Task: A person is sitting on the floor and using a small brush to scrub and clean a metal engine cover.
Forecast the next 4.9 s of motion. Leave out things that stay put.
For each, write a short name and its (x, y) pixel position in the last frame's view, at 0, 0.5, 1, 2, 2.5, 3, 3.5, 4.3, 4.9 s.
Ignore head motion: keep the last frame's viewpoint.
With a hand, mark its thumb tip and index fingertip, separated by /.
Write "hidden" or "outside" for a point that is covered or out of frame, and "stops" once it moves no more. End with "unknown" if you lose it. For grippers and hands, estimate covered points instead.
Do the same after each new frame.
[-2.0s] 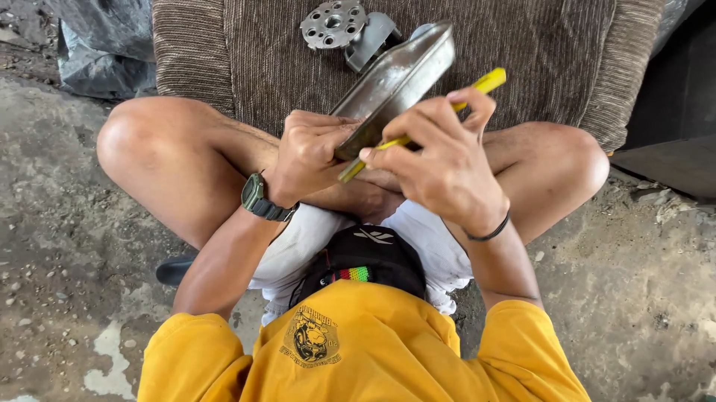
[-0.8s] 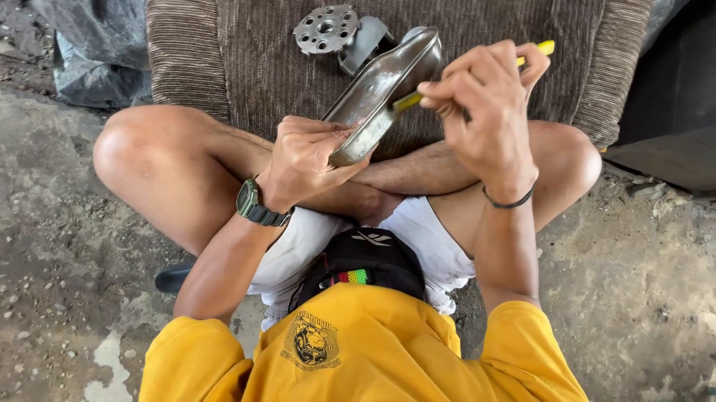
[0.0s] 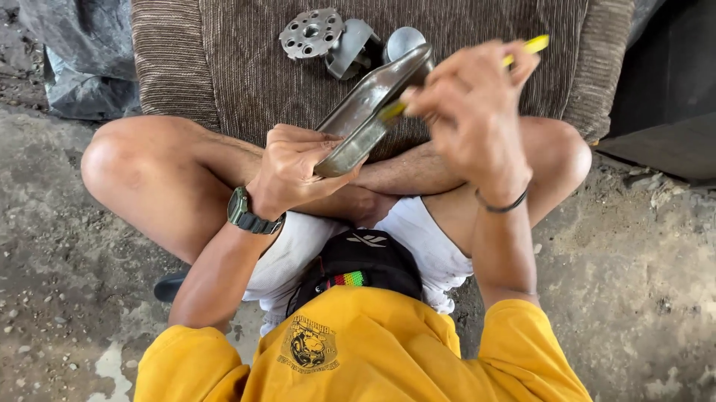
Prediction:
small yellow brush: (463, 77) (443, 86) (489, 58) (435, 85) (478, 57) (461, 73) (429, 100) (437, 96) (454, 86)
right hand: (405, 84)/(411, 106) (403, 100)/(401, 113) (428, 74)/(430, 92) (397, 100)/(392, 117) (419, 69)/(426, 85) (409, 83)/(413, 101) (393, 111)/(385, 131) (404, 117)/(389, 132) (411, 99)/(410, 117)

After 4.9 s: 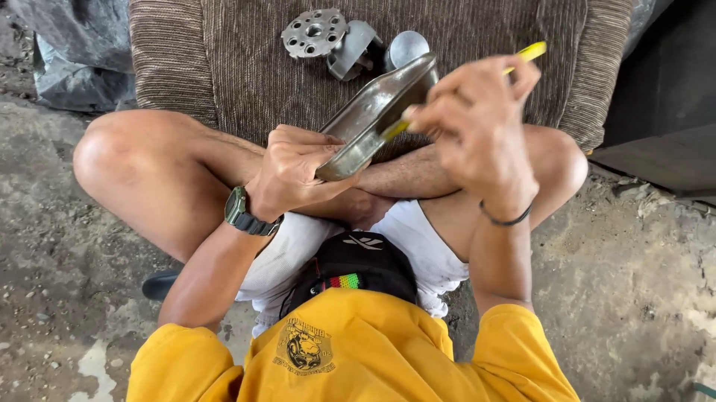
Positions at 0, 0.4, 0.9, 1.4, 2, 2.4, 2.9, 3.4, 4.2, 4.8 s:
metal engine cover: (376, 116) (378, 113) (379, 109) (381, 116) (377, 121) (375, 122) (376, 121) (377, 104) (369, 100) (371, 99)
small yellow brush: (463, 90) (449, 101) (459, 87) (495, 62) (478, 64) (489, 54) (466, 86) (463, 105) (462, 87) (421, 167)
right hand: (419, 102)/(418, 120) (417, 108)/(405, 125) (412, 102)/(409, 119) (434, 79)/(439, 94) (426, 79)/(427, 95) (432, 69)/(438, 86) (417, 98)/(422, 113) (413, 105)/(427, 115) (434, 81)/(445, 92) (390, 141)/(395, 156)

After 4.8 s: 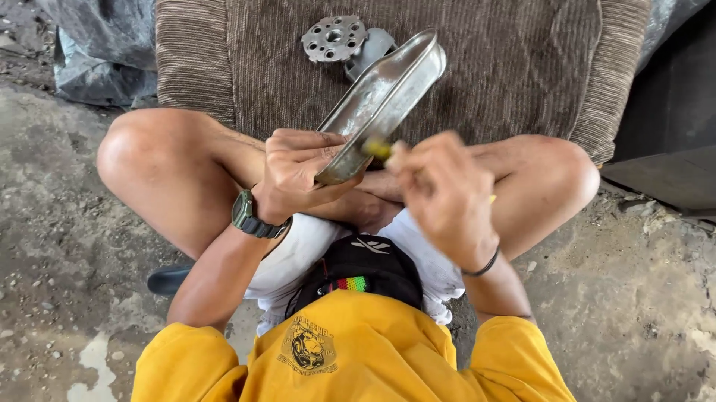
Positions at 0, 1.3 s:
small yellow brush: (430, 173) (414, 171)
right hand: (399, 147)/(404, 162) (382, 150)/(387, 153)

